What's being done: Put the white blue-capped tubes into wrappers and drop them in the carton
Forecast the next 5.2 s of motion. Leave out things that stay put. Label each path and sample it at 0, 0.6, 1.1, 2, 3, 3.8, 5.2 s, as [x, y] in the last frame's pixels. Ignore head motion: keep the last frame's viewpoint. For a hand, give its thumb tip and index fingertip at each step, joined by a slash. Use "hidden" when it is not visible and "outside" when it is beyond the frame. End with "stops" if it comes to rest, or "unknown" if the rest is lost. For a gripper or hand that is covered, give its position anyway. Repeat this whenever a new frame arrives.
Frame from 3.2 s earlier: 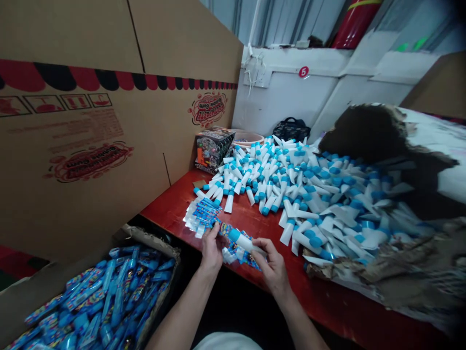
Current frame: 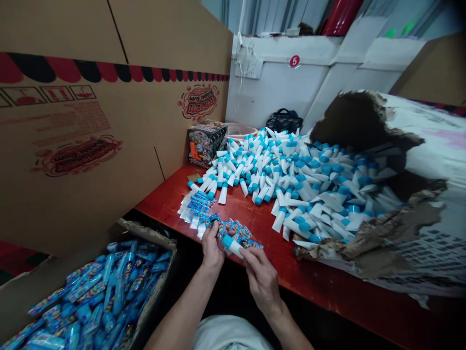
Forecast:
white tube with blue cap: [234, 246] [238, 242] [239, 234] [231, 246] hidden hidden hidden
colorful blue printed wrapper: [219, 229] [225, 224] [232, 222] [231, 246] hidden hidden hidden
colorful blue printed wrapper: hidden hidden hidden hidden [248, 246] [251, 241] [243, 210]
left hand: [220, 220]/[220, 223] [224, 222]/[229, 225] [238, 231]/[243, 234] [223, 228]/[226, 227] unknown
right hand: [249, 262]/[238, 249] [247, 255]/[240, 242] [246, 244]/[240, 234] [237, 260]/[238, 263] [256, 248]/[255, 247] [259, 241]/[256, 244] [248, 211]/[248, 216]

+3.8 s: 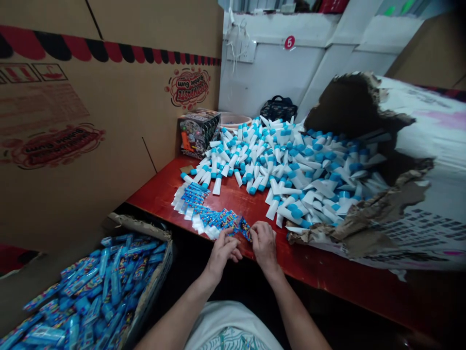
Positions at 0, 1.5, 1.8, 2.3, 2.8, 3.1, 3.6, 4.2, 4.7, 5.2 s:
white tube with blue cap: [217, 185] [217, 185] [217, 185] [217, 185] [217, 185] [217, 185] [217, 185] [217, 185] [216, 186] [221, 209]
colorful blue printed wrapper: [245, 229] [237, 200] [244, 198] [226, 201] [216, 208] [202, 202] [202, 205] [210, 207] [191, 205] [200, 208]
left hand: [237, 240]/[236, 232] [228, 199]/[227, 207] [220, 194]/[217, 187] [224, 199]/[228, 197] [213, 200]/[215, 198] [196, 196]/[197, 202] [196, 198]/[196, 196] [207, 202]/[209, 201] [187, 201]/[187, 203] [196, 201]/[196, 203]
right hand: [253, 229]/[250, 232] [242, 200]/[242, 206] [247, 197]/[247, 202] [232, 202]/[231, 205] [218, 201]/[224, 211] [214, 184]/[216, 186] [209, 194]/[208, 195] [212, 194]/[212, 204] [220, 190]/[221, 190] [228, 216]/[224, 210]

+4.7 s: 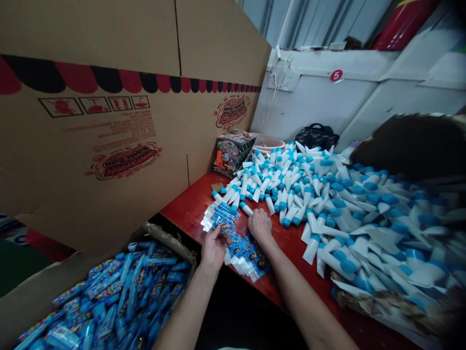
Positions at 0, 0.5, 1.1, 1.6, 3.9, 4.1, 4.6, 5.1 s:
white tube with blue cap: [247, 209] [259, 242] [265, 253] [262, 247] hidden hidden hidden hidden
colorful blue printed wrapper: [225, 229] [235, 235] [249, 241] [252, 236] hidden hidden hidden hidden
colorful blue printed wrapper: hidden hidden hidden hidden [264, 242] [272, 242] [268, 242] [252, 229]
left hand: [222, 225]/[221, 227] [232, 227]/[231, 229] [246, 230]/[248, 229] [257, 235]/[264, 239] [269, 240]/[267, 240] [274, 240]/[273, 236] [273, 237]/[271, 244] [251, 223]/[247, 227]
right hand: [251, 216]/[252, 216] [268, 253]/[263, 244] [275, 264]/[269, 249] [264, 253]/[258, 247] [273, 250]/[270, 250] [278, 250]/[276, 240] [277, 239]/[273, 250] [273, 214]/[271, 216]

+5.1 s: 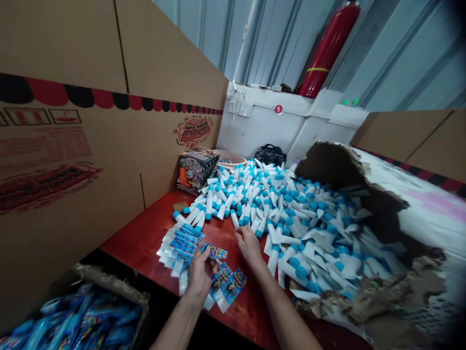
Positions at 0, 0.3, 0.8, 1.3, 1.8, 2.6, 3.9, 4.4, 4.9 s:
white tube with blue cap: [234, 220] [234, 218] [230, 238] [241, 277] [239, 284] [233, 272] [188, 282] hidden hidden
colorful blue printed wrapper: [215, 253] [203, 252] [199, 254] [215, 256] [219, 261] [221, 253] [187, 281] hidden hidden
left hand: [213, 246]/[210, 251] [197, 243]/[198, 253] [193, 245]/[195, 251] [212, 251]/[209, 252] [214, 253]/[212, 251] [231, 262]/[236, 266] [194, 278]/[192, 273] [135, 319]/[132, 304] [241, 318]/[240, 308]
right hand: [237, 232]/[236, 234] [236, 224]/[235, 223] [233, 244]/[232, 242] [250, 288]/[245, 277] [246, 294]/[240, 283] [235, 278]/[232, 273] [227, 295]/[221, 295] [238, 279]/[236, 276] [245, 279]/[244, 285]

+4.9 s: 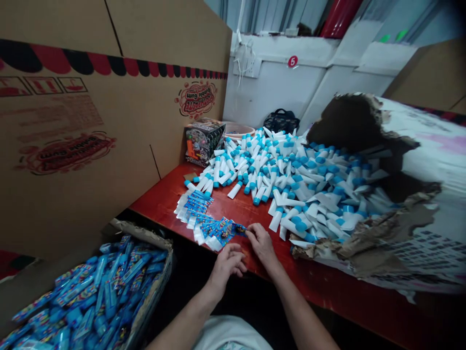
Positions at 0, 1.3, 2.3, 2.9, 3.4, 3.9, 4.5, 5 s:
white tube with blue cap: [235, 190] [235, 190] [235, 190] [235, 190] [235, 190] [233, 191] [239, 210] [239, 230]
colorful blue printed wrapper: [239, 229] [235, 207] [228, 210] [217, 204] [215, 198] [212, 200] [211, 205] [223, 213]
left hand: [241, 253]/[241, 248] [223, 208]/[221, 205] [229, 214]/[229, 214] [221, 202]/[222, 206] [216, 196]/[217, 199] [208, 193]/[208, 200] [209, 199]/[209, 204] [224, 206]/[226, 209]
right hand: [247, 230]/[247, 234] [243, 206]/[240, 208] [238, 205]/[238, 217] unknown

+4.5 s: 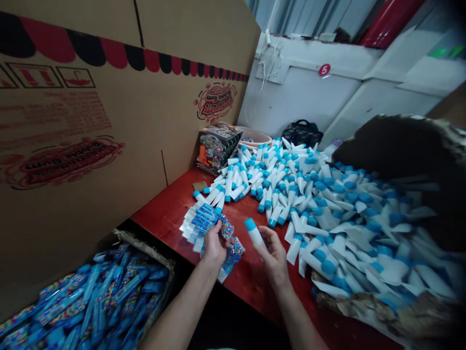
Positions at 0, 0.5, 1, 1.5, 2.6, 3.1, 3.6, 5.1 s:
white tube with blue cap: [256, 236] [258, 266] [260, 272] [254, 259] [234, 246] [157, 256] hidden hidden
colorful blue printed wrapper: [224, 227] [240, 243] [246, 251] [244, 237] [235, 248] [157, 257] hidden hidden
colorful blue printed wrapper: hidden hidden hidden hidden hidden [231, 247] [231, 238] [224, 217]
left hand: [222, 220]/[223, 226] [241, 234]/[245, 239] [251, 249]/[260, 254] [252, 247]/[259, 250] [243, 256]/[243, 256] [166, 264]/[172, 270] [183, 275]/[183, 262] [220, 209]/[220, 222]
right hand: [254, 241]/[256, 228] [267, 281]/[261, 263] [268, 287]/[264, 268] [258, 269]/[258, 255] [247, 271]/[245, 281] [237, 248]/[238, 253] [235, 234]/[235, 237] [241, 196]/[240, 197]

